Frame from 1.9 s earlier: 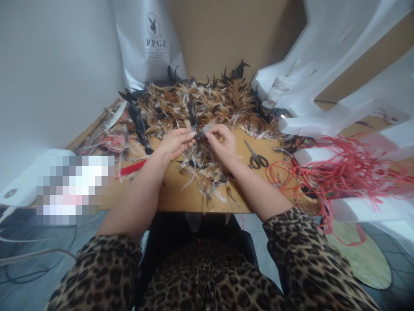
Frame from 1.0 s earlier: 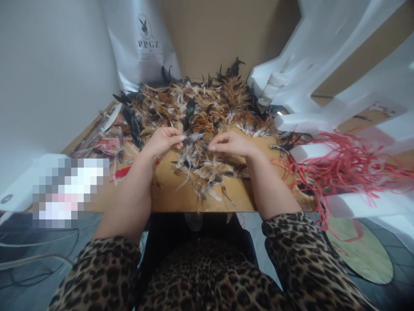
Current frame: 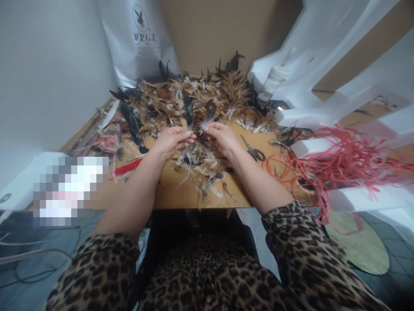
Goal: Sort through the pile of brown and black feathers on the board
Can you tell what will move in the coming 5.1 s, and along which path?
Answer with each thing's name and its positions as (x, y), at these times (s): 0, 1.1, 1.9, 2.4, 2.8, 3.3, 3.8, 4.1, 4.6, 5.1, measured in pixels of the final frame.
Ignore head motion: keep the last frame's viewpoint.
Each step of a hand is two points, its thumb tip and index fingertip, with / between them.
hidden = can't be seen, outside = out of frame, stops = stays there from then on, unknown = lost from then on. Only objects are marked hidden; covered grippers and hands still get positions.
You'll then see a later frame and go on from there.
bunch of black feathers: (189, 115) (196, 115) (192, 114) (191, 116) (199, 120) (197, 116) (182, 106) (192, 112) (192, 113) (179, 109)
left hand: (193, 133)/(192, 135) (197, 136)/(194, 140) (193, 133)/(191, 136) (193, 134)/(192, 136) (196, 142)/(197, 143) (195, 137)/(192, 139) (189, 127)/(187, 130) (195, 135)/(193, 137) (194, 135)/(193, 139) (188, 130)/(188, 134)
right hand: (203, 127)/(207, 129) (199, 133)/(201, 134) (215, 164)/(214, 166) (219, 167)/(219, 169) (209, 148)/(209, 150) (203, 134)/(204, 134) (193, 127)/(196, 128) (195, 128)/(197, 131) (199, 126)/(199, 128) (224, 137)/(223, 139)

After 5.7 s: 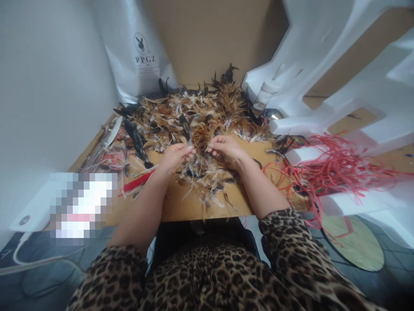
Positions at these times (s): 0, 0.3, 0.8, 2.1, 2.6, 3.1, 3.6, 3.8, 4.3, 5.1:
bunch of black feathers: (186, 130) (193, 132) (196, 133) (185, 127) (196, 132) (182, 126) (187, 128) (191, 133) (196, 133) (172, 126)
left hand: (194, 148)/(193, 150) (197, 151)/(197, 154) (199, 153)/(198, 156) (192, 146)/(192, 148) (197, 151)/(197, 154) (191, 143)/(190, 145) (194, 146)/(194, 147) (195, 149)/(196, 151) (199, 154)/(198, 156) (185, 141)/(184, 143)
right hand: (209, 144)/(210, 147) (201, 145)/(203, 147) (198, 146)/(201, 148) (217, 149)/(215, 150) (213, 152)/(213, 152) (195, 149)/(197, 149) (198, 144)/(203, 148) (200, 146)/(205, 150) (198, 149)/(201, 151) (206, 152)/(208, 153)

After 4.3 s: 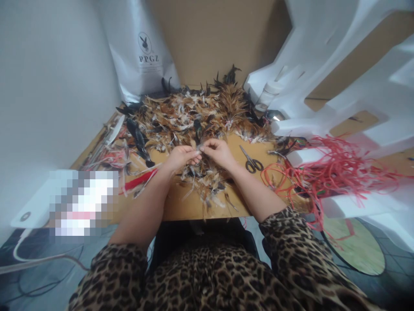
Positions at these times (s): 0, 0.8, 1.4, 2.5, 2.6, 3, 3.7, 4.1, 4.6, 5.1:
bunch of black feathers: (198, 133) (175, 125) (177, 125) (189, 130) (192, 132) (196, 135) (189, 132) (193, 133) (193, 131) (179, 125)
left hand: (200, 153)/(200, 156) (187, 140)/(186, 143) (185, 139)/(185, 142) (195, 147)/(195, 149) (197, 149)/(197, 151) (200, 151)/(198, 154) (195, 146)/(195, 148) (199, 149)/(200, 150) (198, 148)/(197, 151) (191, 142)/(191, 145)
right hand: (200, 148)/(203, 150) (208, 151)/(209, 153) (213, 156)/(212, 157) (209, 145)/(213, 144) (207, 145)/(212, 146) (201, 146)/(206, 148) (202, 144)/(207, 146) stops

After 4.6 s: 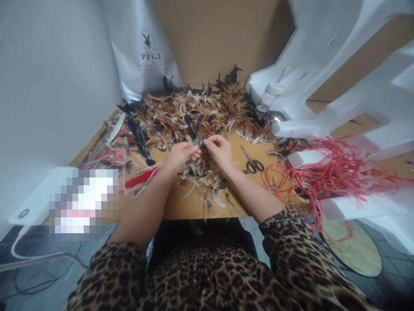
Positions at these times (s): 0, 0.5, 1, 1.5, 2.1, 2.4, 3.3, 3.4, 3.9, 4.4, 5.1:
bunch of black feathers: (195, 130) (180, 124) (193, 132) (195, 130) (196, 131) (196, 131) (202, 134) (203, 134) (200, 130) (193, 132) (182, 127)
left hand: (200, 147)/(199, 150) (192, 141)/(192, 145) (198, 146)/(199, 146) (199, 148)/(198, 150) (200, 150)/(200, 151) (200, 150)/(199, 152) (202, 155)/(201, 157) (202, 155)/(202, 157) (203, 152)/(202, 154) (199, 148)/(200, 149) (191, 142)/(191, 143)
right hand: (205, 140)/(207, 143) (203, 141)/(205, 145) (201, 144)/(201, 145) (199, 148)/(204, 147) (200, 147)/(204, 148) (198, 148)/(203, 147) (198, 152)/(205, 153) (198, 150)/(204, 153) (198, 147)/(202, 150) (198, 152)/(199, 146) (216, 150)/(216, 152)

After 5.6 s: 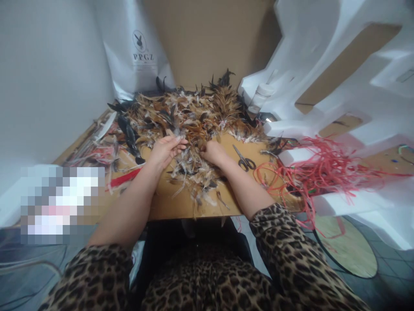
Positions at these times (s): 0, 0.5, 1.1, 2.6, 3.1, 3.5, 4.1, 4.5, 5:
bunch of black feathers: (174, 124) (174, 124) (182, 128) (184, 131) (186, 130) (182, 129) (186, 132) (185, 132) (183, 127)
left hand: (182, 138)/(183, 139) (182, 140)/(183, 139) (189, 145)/(189, 146) (188, 146)/(189, 147) (191, 146)/(191, 147) (188, 145)/(188, 147) (191, 148)/(193, 149) (190, 147)/(190, 148) (191, 146)/(191, 147)
right hand: (202, 153)/(203, 153) (209, 143)/(210, 139) (202, 140)/(205, 135) (190, 141)/(193, 141) (190, 141)/(194, 141) (189, 143)/(192, 140) (195, 137)/(197, 137) (193, 137)/(196, 137) (193, 140)/(194, 140)

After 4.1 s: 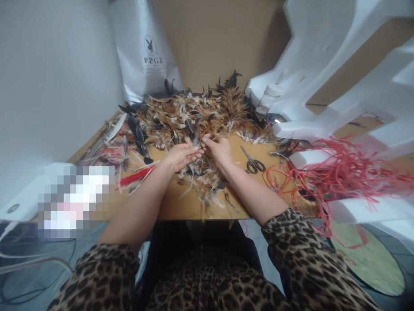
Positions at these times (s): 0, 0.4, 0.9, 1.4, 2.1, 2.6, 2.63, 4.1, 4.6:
right hand: (203, 137)/(205, 138) (202, 138)/(204, 138) (201, 141)/(202, 141) (198, 144)/(203, 141) (200, 141)/(204, 144) (212, 135)/(209, 133) (212, 134)/(209, 133) (217, 130)/(211, 128) (205, 137)/(200, 136)

